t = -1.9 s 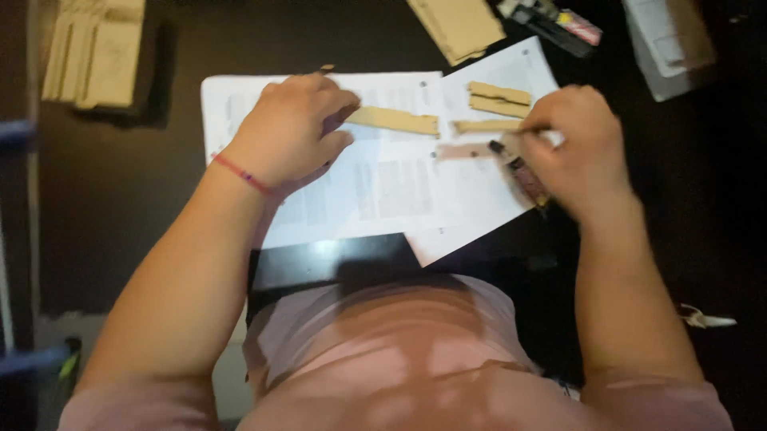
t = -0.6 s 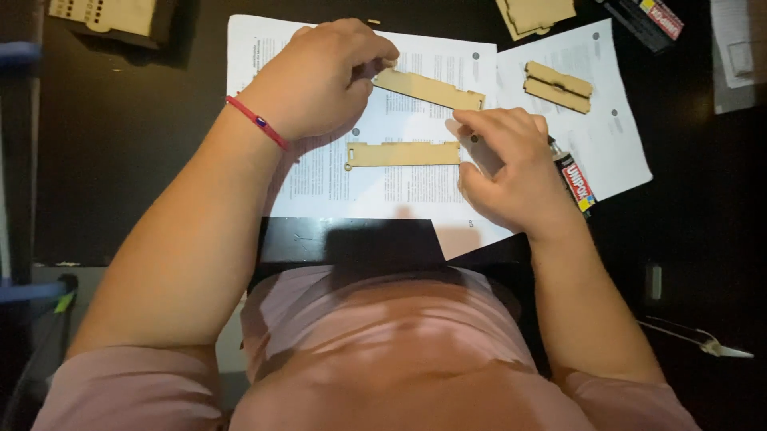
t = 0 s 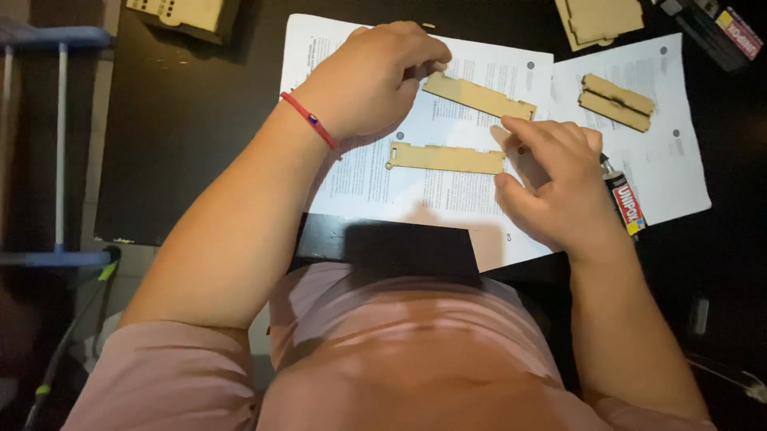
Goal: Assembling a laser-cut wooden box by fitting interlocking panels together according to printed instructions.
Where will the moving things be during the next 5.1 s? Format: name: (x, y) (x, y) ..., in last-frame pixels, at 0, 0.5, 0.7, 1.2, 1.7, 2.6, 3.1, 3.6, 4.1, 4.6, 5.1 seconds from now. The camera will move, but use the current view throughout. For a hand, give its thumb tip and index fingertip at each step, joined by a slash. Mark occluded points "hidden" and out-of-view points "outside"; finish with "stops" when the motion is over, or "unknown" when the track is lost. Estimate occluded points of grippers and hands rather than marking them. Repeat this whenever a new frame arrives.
notched wooden strip: (478, 97) (478, 97) (478, 97) (478, 97) (478, 97) (486, 75) (495, 56) (513, 67) stops
large plain tabbed wooden panel: (603, 17) (603, 17) (603, 17) (603, 17) (603, 17) (603, 17) (603, 17) (603, 17) outside outside outside
left hand: (403, 71)/(439, 75) (393, 133)/(428, 64) (395, 154)/(429, 75) (396, 116)/(420, 43) (414, 51)/(411, 60) (428, 48)/(392, 66) (395, 59)/(396, 82) (424, 62)/(378, 85) (416, 65)/(396, 74) (415, 10)/(426, 12) outside/(416, 0)
right hand: (507, 180)/(503, 127) (467, 168)/(454, 168) (460, 175)/(442, 171) (460, 172)/(443, 168) (518, 141)/(507, 135) (510, 86)/(506, 81) (517, 68)/(514, 75) (712, 28)/(718, 25) (571, 31)/outside outside (578, 20)/outside

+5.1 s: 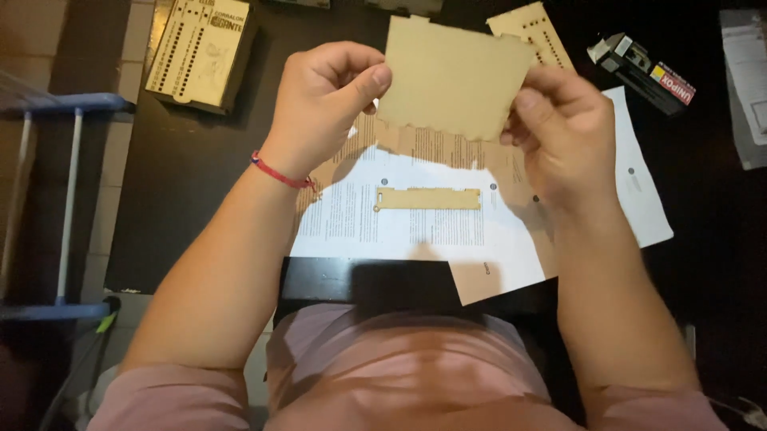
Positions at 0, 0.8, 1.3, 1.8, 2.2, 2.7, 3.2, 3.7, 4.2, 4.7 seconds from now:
large plain tabbed wooden panel: (454, 81) (473, 77) (477, 70) (478, 70) (485, 117) (459, 169) (443, 184) stops
left hand: (389, 71)/(387, 81) (390, 77)/(394, 73) (390, 82)/(395, 73) (390, 82)/(393, 68) (405, 102)/(401, 116) (387, 212)/(377, 195) (387, 209)/(371, 204) stops
right hand: (519, 91)/(511, 71) (531, 96)/(531, 82) (541, 97)/(546, 87) (541, 94)/(549, 86) (517, 113)/(527, 105) (488, 166)/(489, 142) (461, 173)/(463, 156) (462, 173)/(463, 157) (463, 177)/(460, 162) (462, 179)/(459, 170)

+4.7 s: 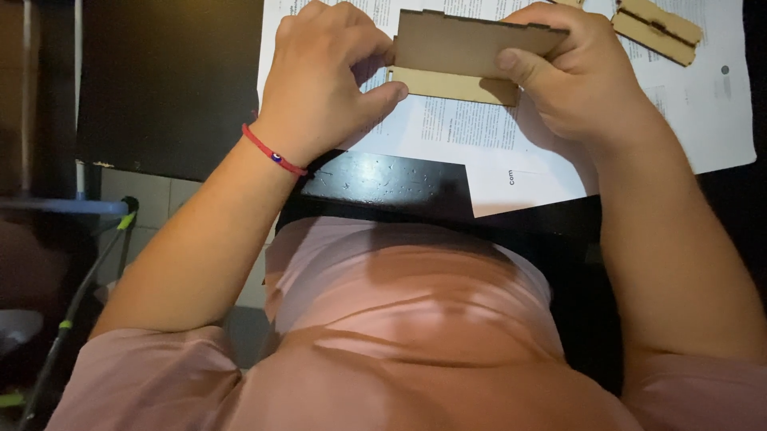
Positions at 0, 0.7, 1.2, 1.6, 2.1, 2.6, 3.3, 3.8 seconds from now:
right hand: (497, 52)/(496, 38) (493, 49)/(496, 42) (493, 51)/(498, 43) (493, 59)/(487, 38) (505, 59)/(492, 49) (509, 65)/(496, 62) (510, 59)/(503, 50) (506, 51)/(498, 29)

